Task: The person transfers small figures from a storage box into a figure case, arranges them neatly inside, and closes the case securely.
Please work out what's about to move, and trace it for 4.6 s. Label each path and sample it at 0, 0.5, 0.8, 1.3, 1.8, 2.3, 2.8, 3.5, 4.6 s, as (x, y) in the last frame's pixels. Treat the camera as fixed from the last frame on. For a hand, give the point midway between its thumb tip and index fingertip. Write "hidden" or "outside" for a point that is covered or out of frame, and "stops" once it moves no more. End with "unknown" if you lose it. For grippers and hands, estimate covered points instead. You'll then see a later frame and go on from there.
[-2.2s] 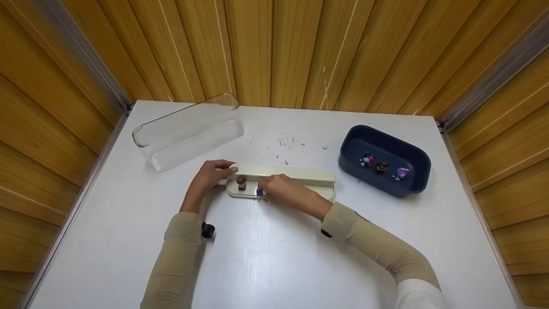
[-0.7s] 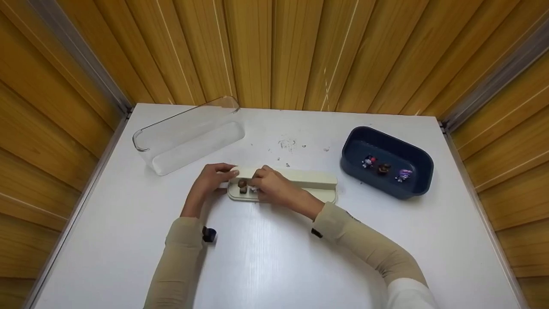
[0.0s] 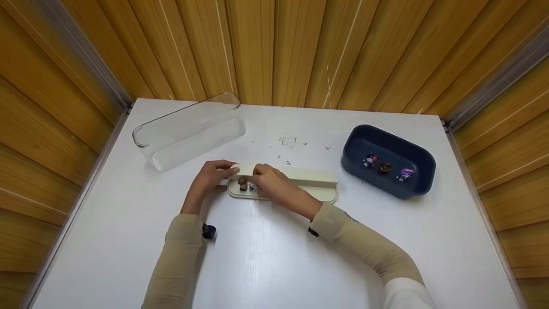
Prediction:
right hand: (254, 185) (255, 186) (256, 186) (256, 186) (256, 186) (286, 169) (346, 149) (372, 158) (374, 163)

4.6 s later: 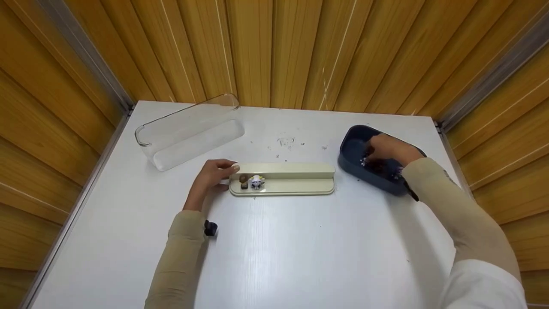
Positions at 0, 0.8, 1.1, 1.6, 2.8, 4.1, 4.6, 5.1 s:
red and navy mini figure: (365, 160) (364, 160) (364, 160) (364, 159) (367, 155) (350, 161) (337, 165) (328, 170)
right hand: (370, 161) (368, 163) (369, 163) (370, 165) (371, 158) (351, 164) (339, 169) (328, 176)

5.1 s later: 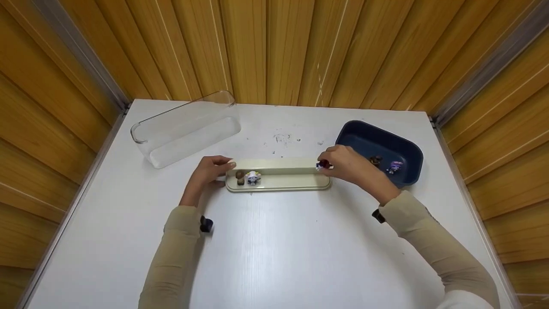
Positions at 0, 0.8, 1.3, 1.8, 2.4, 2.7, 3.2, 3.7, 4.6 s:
red and navy mini figure: (323, 164) (305, 169) (298, 171) (294, 174) (287, 180) (282, 179) stops
right hand: (323, 171) (309, 174) (302, 176) (295, 179) (287, 186) (286, 185) (282, 183) (283, 177) (280, 178)

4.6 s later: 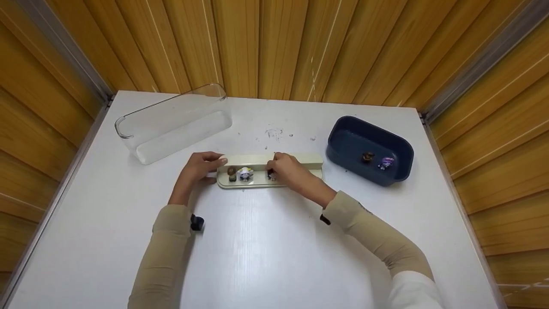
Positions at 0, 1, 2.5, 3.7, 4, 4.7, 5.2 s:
right hand: (273, 174) (267, 174) (265, 175) (335, 146) (349, 147) (370, 154) (374, 160)

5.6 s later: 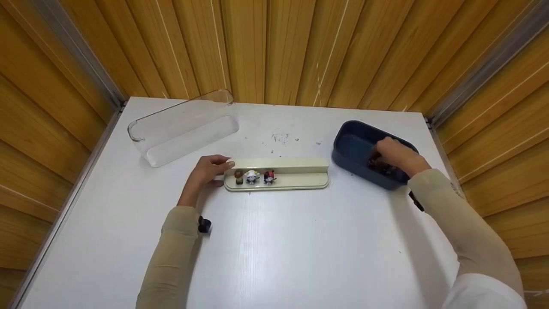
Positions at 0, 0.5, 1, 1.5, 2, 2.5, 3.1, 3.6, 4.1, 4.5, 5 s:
dark brown mini figure: (374, 160) (374, 161) (374, 160) (372, 160) (373, 162) (370, 159) (363, 150) (353, 155) (347, 157) stops
right hand: (377, 163) (378, 164) (377, 165) (378, 163) (380, 166) (376, 164) (367, 156) (359, 160) (354, 163) stops

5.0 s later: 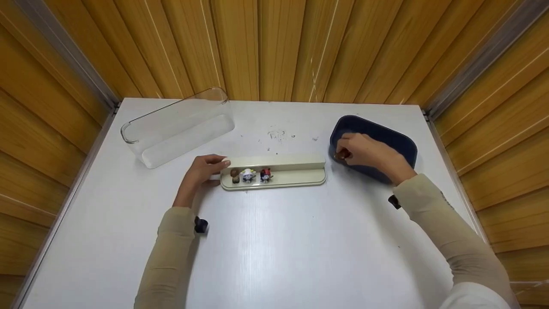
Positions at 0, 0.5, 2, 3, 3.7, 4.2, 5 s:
dark brown mini figure: (342, 154) (333, 160) (322, 171) (309, 173) (305, 175) stops
right hand: (347, 160) (339, 164) (328, 178) (314, 178) (312, 175) (311, 174) (308, 177)

